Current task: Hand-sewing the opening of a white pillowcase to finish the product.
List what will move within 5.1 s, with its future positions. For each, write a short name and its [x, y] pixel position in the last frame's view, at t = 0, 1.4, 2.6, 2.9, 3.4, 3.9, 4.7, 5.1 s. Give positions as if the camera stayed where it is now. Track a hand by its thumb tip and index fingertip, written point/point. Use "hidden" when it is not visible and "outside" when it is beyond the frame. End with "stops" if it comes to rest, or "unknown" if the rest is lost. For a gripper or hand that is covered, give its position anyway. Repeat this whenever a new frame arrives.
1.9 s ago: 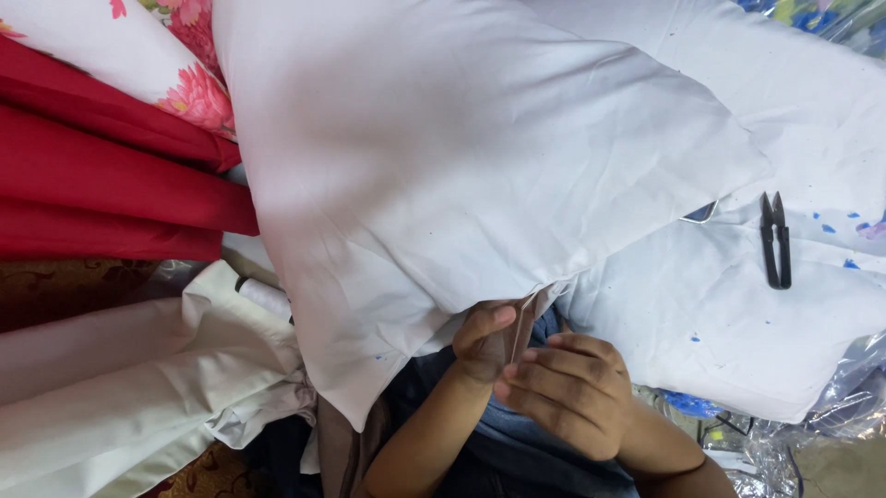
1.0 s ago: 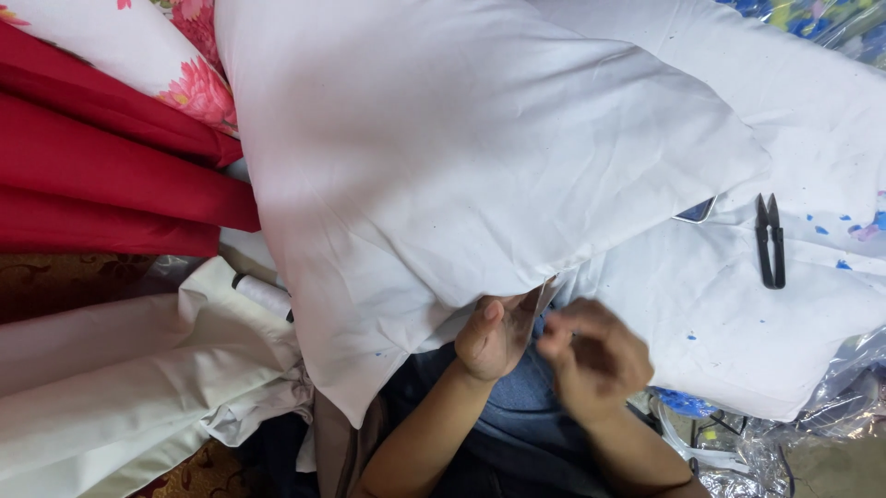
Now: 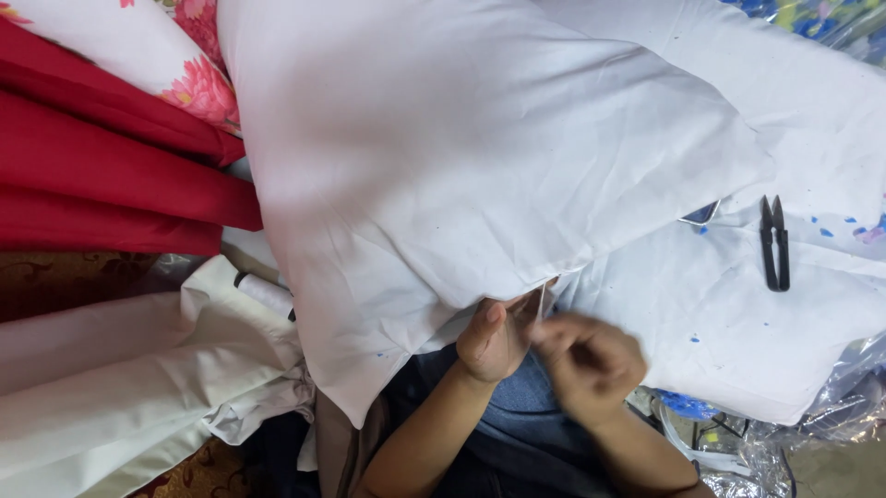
sewing needle with white thread: [537, 318] [652, 386] [578, 316] [566, 290] [552, 279] stops
left hand: [501, 312]/[546, 277] [553, 290]/[544, 274] [549, 293]/[536, 283] [544, 289]/[536, 275] [536, 285]/[531, 266] [544, 284]/[538, 266] [547, 287]/[536, 271] [541, 292]/[529, 281]
right hand: [534, 335]/[543, 332] [680, 418]/[682, 383] [581, 303]/[576, 303] [574, 297]/[574, 289] [573, 288]/[569, 288] [572, 289]/[565, 286] [568, 285]/[559, 282] [556, 279]/[555, 277]

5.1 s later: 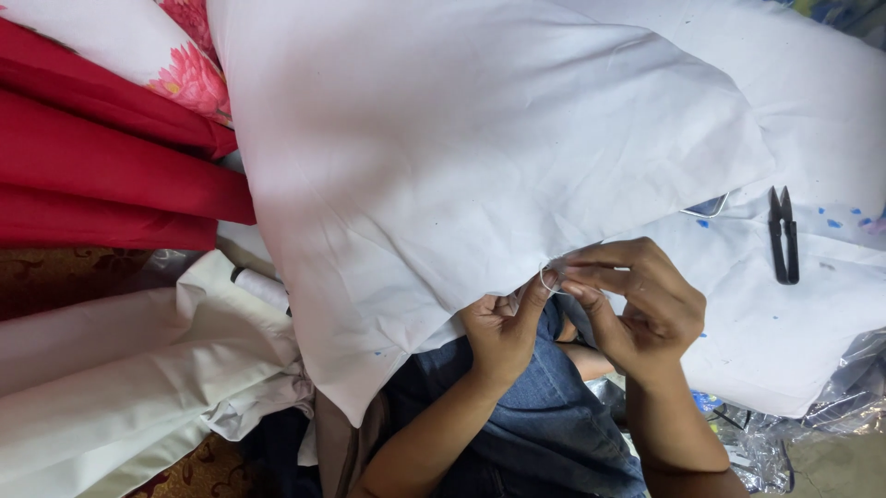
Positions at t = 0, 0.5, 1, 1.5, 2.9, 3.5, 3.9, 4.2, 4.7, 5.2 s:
sewing needle with white thread: [556, 270] [560, 255] [558, 263] [565, 259] [563, 257] [564, 256] [563, 267] [564, 259] [563, 311] [532, 370]
left hand: [548, 286]/[535, 275] [551, 284]/[539, 261] [548, 284]/[544, 266] [546, 291]/[531, 319] [555, 287]/[542, 261] [557, 289]/[549, 268] [556, 294]/[547, 275] [562, 289]/[552, 272] [520, 315]/[527, 250] [501, 325]/[551, 262]
right hand: [565, 274]/[564, 272] [561, 243]/[566, 240] [558, 242]/[571, 232] [565, 244]/[587, 202] [568, 286]/[566, 288] [594, 225]/[597, 230] [553, 289]/[560, 255] [573, 297]/[572, 304] [554, 344]/[567, 358] [549, 416]/[567, 423]

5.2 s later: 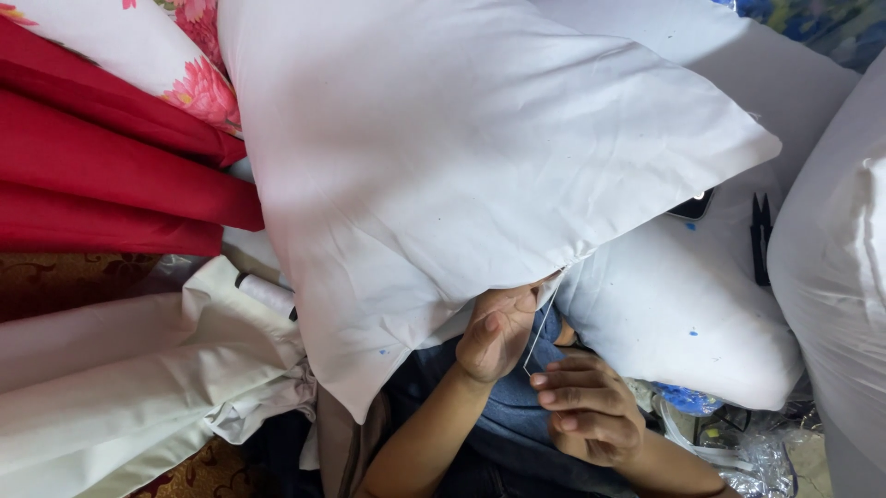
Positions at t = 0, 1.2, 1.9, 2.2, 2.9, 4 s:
sewing needle with white thread: [530, 371] [529, 339] [522, 350] [509, 382] [540, 348] [493, 331]
left hand: [499, 325]/[546, 263] [528, 355]/[553, 351] [515, 361]/[535, 383] [502, 390]/[518, 411] [515, 401]/[535, 353] [469, 339]/[482, 335]
right hand: [548, 415]/[565, 421] [686, 167]/[687, 159] [788, 72]/[772, 78] [779, 60]/[755, 80] [801, 78]/[772, 90] [537, 356]/[543, 369]

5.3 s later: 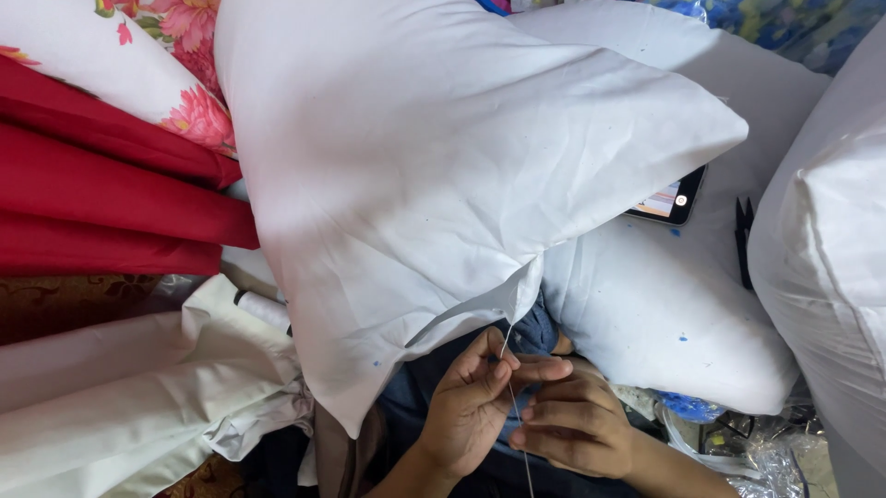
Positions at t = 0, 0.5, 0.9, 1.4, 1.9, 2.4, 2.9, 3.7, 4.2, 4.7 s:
sewing needle with white thread: [515, 404] [611, 407] [609, 389] [567, 302] [556, 285] [552, 280] stops
left hand: [504, 364]/[504, 371] [477, 345]/[482, 305] [496, 279]/[493, 303] [518, 302]/[503, 282] [517, 286]/[509, 269] [520, 285]/[513, 272] [520, 285]/[507, 261] [520, 286]/[509, 264] stops
right hand: [508, 437]/[519, 438] [673, 461]/[657, 452] [645, 399]/[643, 386] [591, 323]/[601, 307] [580, 303]/[582, 291] stops

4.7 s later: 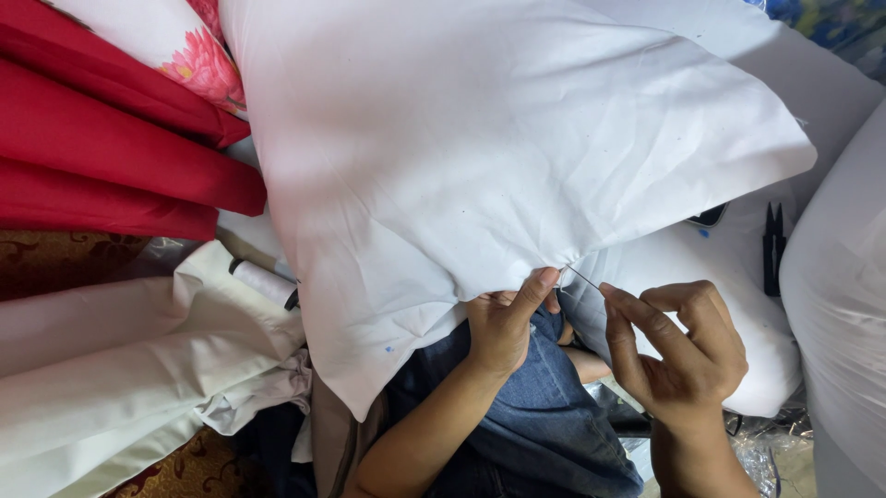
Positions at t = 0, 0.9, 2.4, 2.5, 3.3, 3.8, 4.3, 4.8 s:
sewing needle with white thread: [583, 277] [570, 273] [577, 259] [575, 258] [529, 289] [524, 292] [549, 297] [559, 293]
left hand: [548, 279]/[542, 262] [548, 277]/[539, 269] [546, 275]/[543, 268] [546, 276]/[543, 267] [534, 275]/[522, 237] [537, 290]/[528, 276] [506, 288]/[522, 269] [514, 299]/[538, 291]
right hand: [612, 302]/[614, 290] [588, 289]/[584, 281] [592, 245]/[602, 238] [593, 244]/[602, 235] [560, 240]/[570, 237] [555, 308]/[561, 317] [531, 314]/[539, 316] [558, 327]/[542, 319]

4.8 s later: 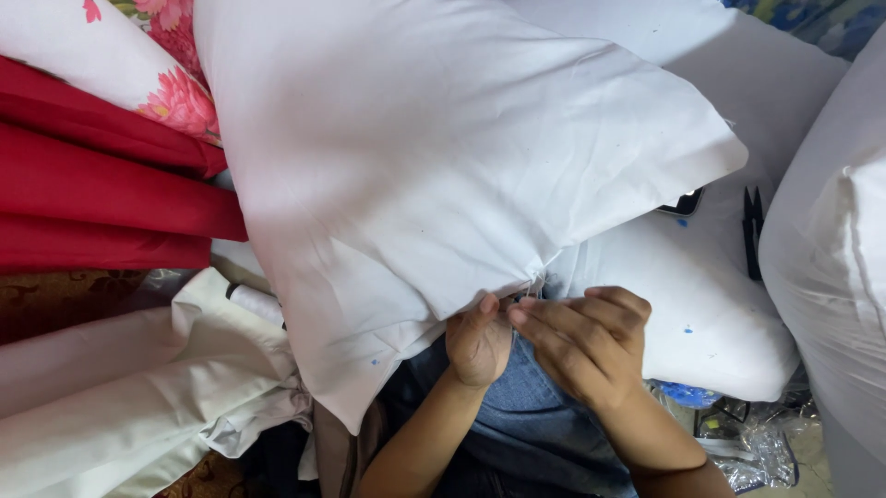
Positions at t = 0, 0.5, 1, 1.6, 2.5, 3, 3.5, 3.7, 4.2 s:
sewing needle with white thread: [523, 297] [445, 433] [446, 444] [455, 403] [516, 418] [559, 349] [682, 317] [653, 362] [540, 307]
left hand: [489, 306]/[510, 296] [489, 306]/[515, 260] [487, 309]/[525, 298] [472, 331]/[513, 268] [500, 314]/[524, 279] [539, 302]/[515, 281] [518, 288]/[514, 276] [513, 284]/[510, 282] [516, 293]/[505, 274]
right hand: [526, 330]/[508, 324] [433, 469]/[439, 477] [431, 488]/[430, 486] [510, 329]/[509, 321] [503, 448]/[512, 440] [554, 369]/[553, 363] [683, 323]/[703, 323] [718, 375]/[715, 359] [550, 324]/[569, 291]

